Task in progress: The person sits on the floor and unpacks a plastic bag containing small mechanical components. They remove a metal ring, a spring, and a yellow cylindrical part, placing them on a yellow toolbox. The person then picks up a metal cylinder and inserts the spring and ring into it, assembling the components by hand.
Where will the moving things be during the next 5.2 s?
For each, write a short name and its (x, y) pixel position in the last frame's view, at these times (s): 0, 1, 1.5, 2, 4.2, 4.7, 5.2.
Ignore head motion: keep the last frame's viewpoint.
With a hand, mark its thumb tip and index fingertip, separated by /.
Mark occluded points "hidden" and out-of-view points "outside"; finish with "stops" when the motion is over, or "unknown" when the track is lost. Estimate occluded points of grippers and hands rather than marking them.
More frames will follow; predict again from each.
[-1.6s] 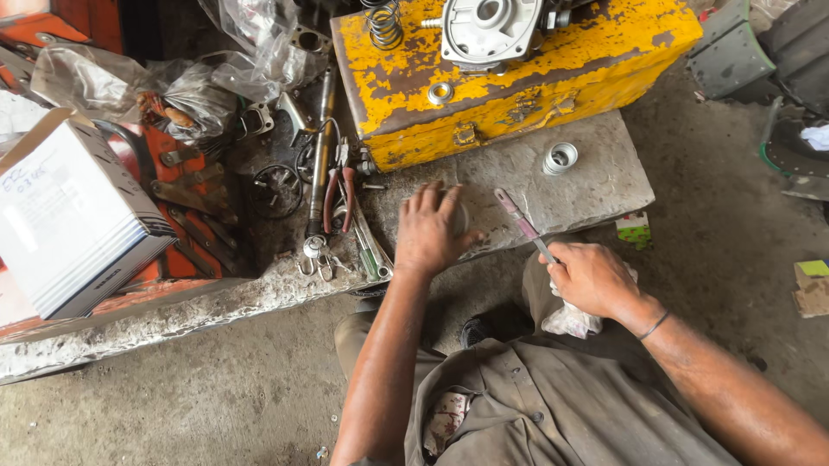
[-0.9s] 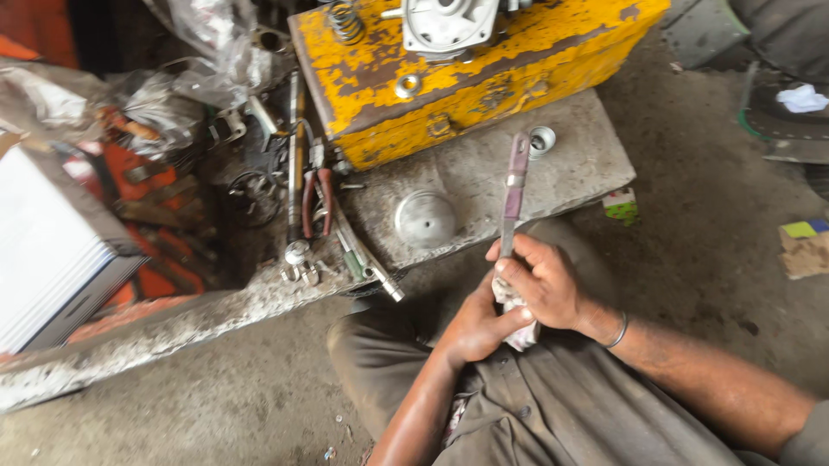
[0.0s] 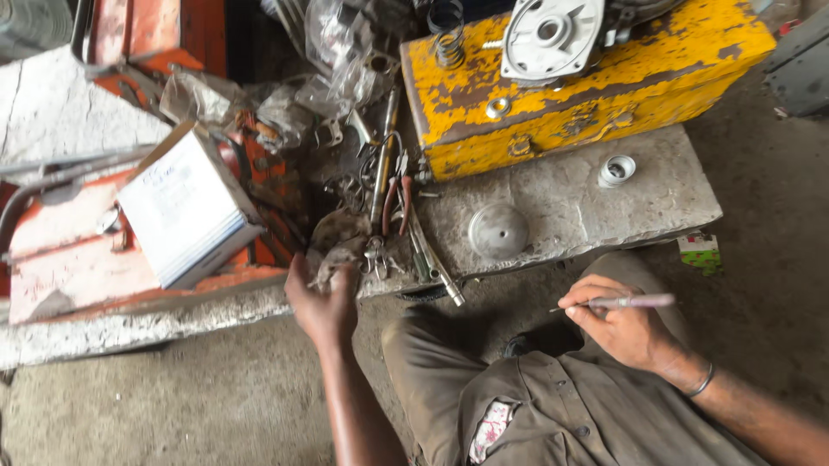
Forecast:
pink-handled knife: (606, 303) (654, 282) (602, 297) (576, 301) (562, 276) (568, 269) (573, 291)
dirty cloth rag: (337, 263) (321, 257) stops
white cardboard box: (189, 207) (407, 312) (491, 320) (490, 322) hidden hidden hidden
clear plastic bag of small parts: hidden hidden hidden hidden (584, 228) (593, 225) (570, 238)
left hand: (343, 265)/(297, 259) (401, 395)/(403, 348) (463, 389)/(472, 368) (452, 383)/(463, 353) unknown
right hand: (569, 310)/(566, 305) (615, 308)/(598, 291) (586, 297)/(568, 272) (558, 322)/(563, 310) (577, 279)/(570, 265) (580, 266)/(578, 261) (593, 279)/(584, 273)

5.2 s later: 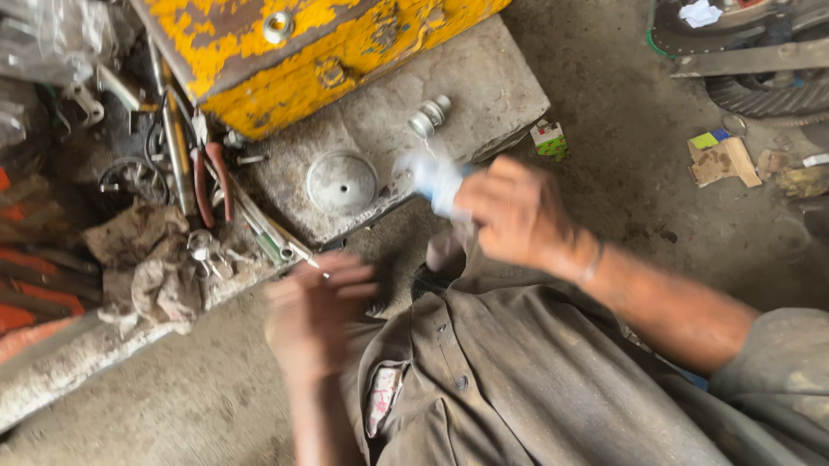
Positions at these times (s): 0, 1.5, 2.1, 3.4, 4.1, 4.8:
pink-handled knife: (453, 238) outside (511, 172) (492, 198) (507, 209) (481, 235)
clear plastic bag of small parts: (437, 181) (410, 265) (421, 271) (426, 280) (420, 280) (448, 328)
small stepped metal cylinder: (430, 116) outside hidden hidden hidden hidden
left hand: (281, 291)/(331, 283) (382, 277)/(384, 238) (395, 295)/(391, 239) (379, 268)/(395, 254) (378, 266)/(382, 261) (419, 319)/(409, 253)
right hand: (471, 218)/(459, 216) outside (502, 153)/(474, 185) (472, 194)/(478, 225) (485, 203)/(488, 237) (460, 212)/(471, 243)

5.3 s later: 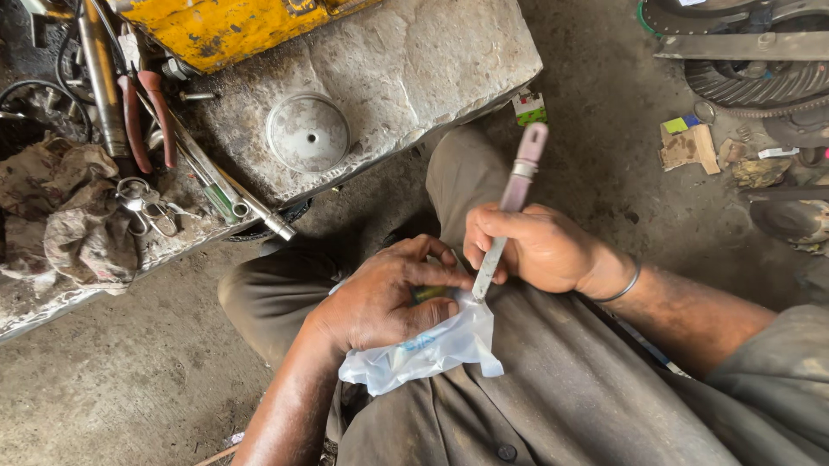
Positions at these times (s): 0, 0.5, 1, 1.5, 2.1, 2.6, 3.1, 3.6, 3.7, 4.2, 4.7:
pink-handled knife: (509, 211) (506, 213) (502, 219) (575, 226) (539, 207) (502, 226) (537, 243) (521, 229) (517, 228) (562, 236) (520, 260)
clear plastic bag of small parts: (425, 339) (424, 340) (429, 334) (411, 305) (432, 306) (430, 306) stops
left hand: (453, 315)/(472, 286) (450, 307)/(466, 282) (455, 286)/(451, 281) (425, 264)/(418, 258) (432, 265)/(421, 258) (433, 264)/(422, 255) (439, 272)/(429, 265) stops
right hand: (484, 210)/(487, 245) (479, 224)/(484, 256) (476, 229)/(477, 255) (542, 250)/(542, 268) (492, 211)/(490, 237) (461, 239)/(463, 267) (517, 235)/(478, 274) (512, 191)/(491, 257) (496, 210)/(479, 267) (556, 204)/(526, 262) (496, 251)/(487, 289)

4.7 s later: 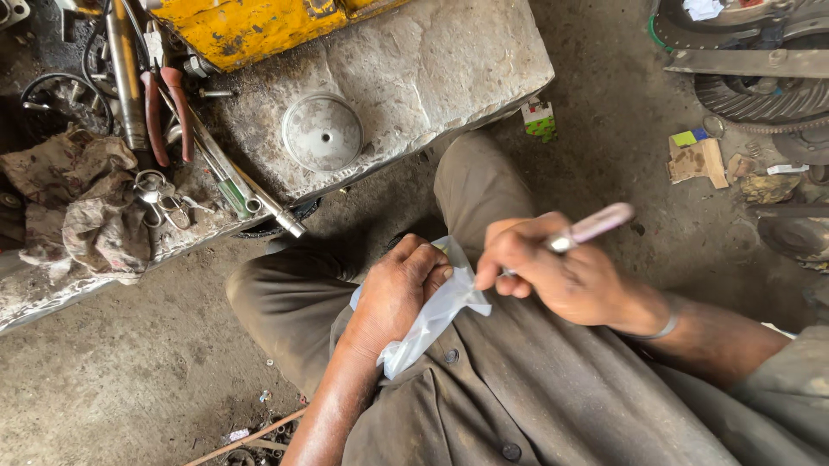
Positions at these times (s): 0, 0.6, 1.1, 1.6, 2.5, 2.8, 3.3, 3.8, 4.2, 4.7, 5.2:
pink-handled knife: (531, 256) (580, 197) (552, 259) (530, 284) (545, 284) (712, 178) (542, 260) (526, 274) (694, 133) (540, 231) (665, 93)
left hand: (449, 272)/(443, 264) (436, 260)/(429, 260) (442, 259)/(436, 261) (448, 268)/(446, 265) (465, 288)/(459, 278) (452, 277)/(444, 281) (452, 263)/(443, 270) (449, 264)/(442, 269) (445, 270)/(437, 278) stops
right hand: (509, 246)/(497, 285) (565, 187)/(546, 204) (537, 295)/(530, 276) (510, 309)/(513, 300) (541, 293)/(542, 286) (681, 200)/(689, 189) (512, 279)/(522, 273) (501, 284)/(512, 279) (623, 152)/(631, 157) (511, 248)/(523, 242) (608, 103)/(619, 101)

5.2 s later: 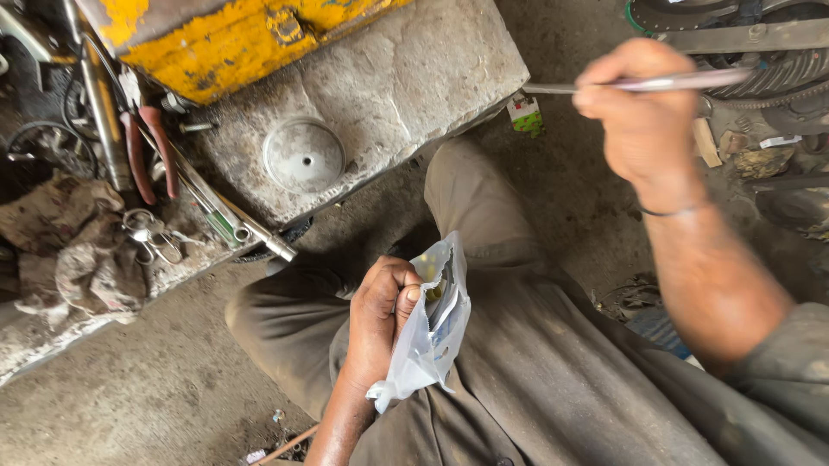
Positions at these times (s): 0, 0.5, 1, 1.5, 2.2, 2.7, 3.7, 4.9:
pink-handled knife: (628, 85) (442, 63) (440, 39) stops
clear plastic bag of small parts: (427, 321) (453, 242) (429, 114) (402, 98) (422, 98) (390, 118) stops
round domed metal piston: (303, 155) (303, 155) (303, 155) (303, 155) (303, 155) (303, 155) (303, 155) (319, 173)
thin black rubber ring: hidden hidden hidden hidden hidden (418, 78) outside outside
dark grey rubber seal ring: hidden hidden hidden hidden hidden (422, 78) outside hidden
left hand: (424, 282)/(416, 288) (410, 178)/(406, 181) (412, 118)/(410, 108) (440, 133)/(403, 97) (400, 96)/(386, 92) (372, 67)/(366, 39) (361, 121)/(327, 90) (320, 179)/(277, 145)
right hand: (574, 100)/(584, 97) (463, 79)/(447, 74) (468, 115)/(465, 108) (438, 118)/(441, 103) (453, 94)/(452, 90) (452, 98)/(453, 94) outside outside

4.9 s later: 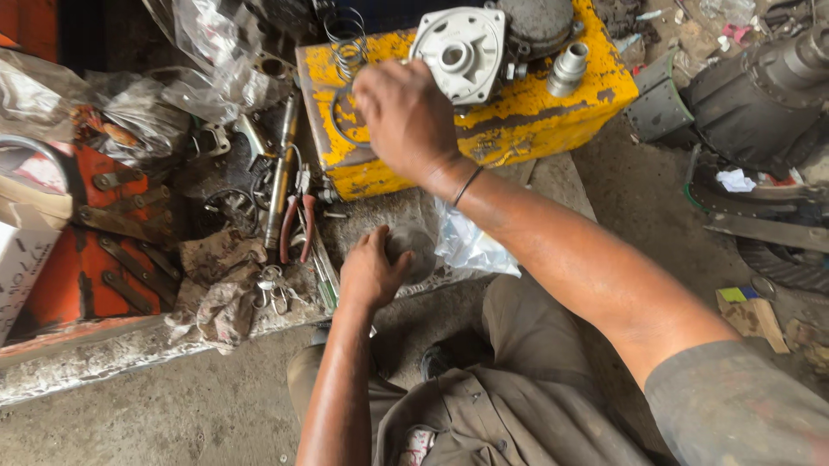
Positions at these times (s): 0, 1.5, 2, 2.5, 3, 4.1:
round domed metal piston: (408, 252) (420, 307) (408, 292) (407, 323) (412, 367) (551, 181)
dark grey rubber seal ring: hidden (413, 310) (408, 294) (409, 319) (412, 360) (555, 177)
left hand: (408, 257)/(382, 226) (400, 320)/(409, 298) (382, 320)/(390, 286) (364, 335)/(396, 300) (393, 368)/(400, 371) (428, 337)/(426, 324)
right hand: (366, 98)/(368, 97) (438, 359)/(440, 349) (444, 324)/(446, 301) (452, 297)/(445, 301) (428, 340)/(455, 345) (556, 228)/(559, 227)

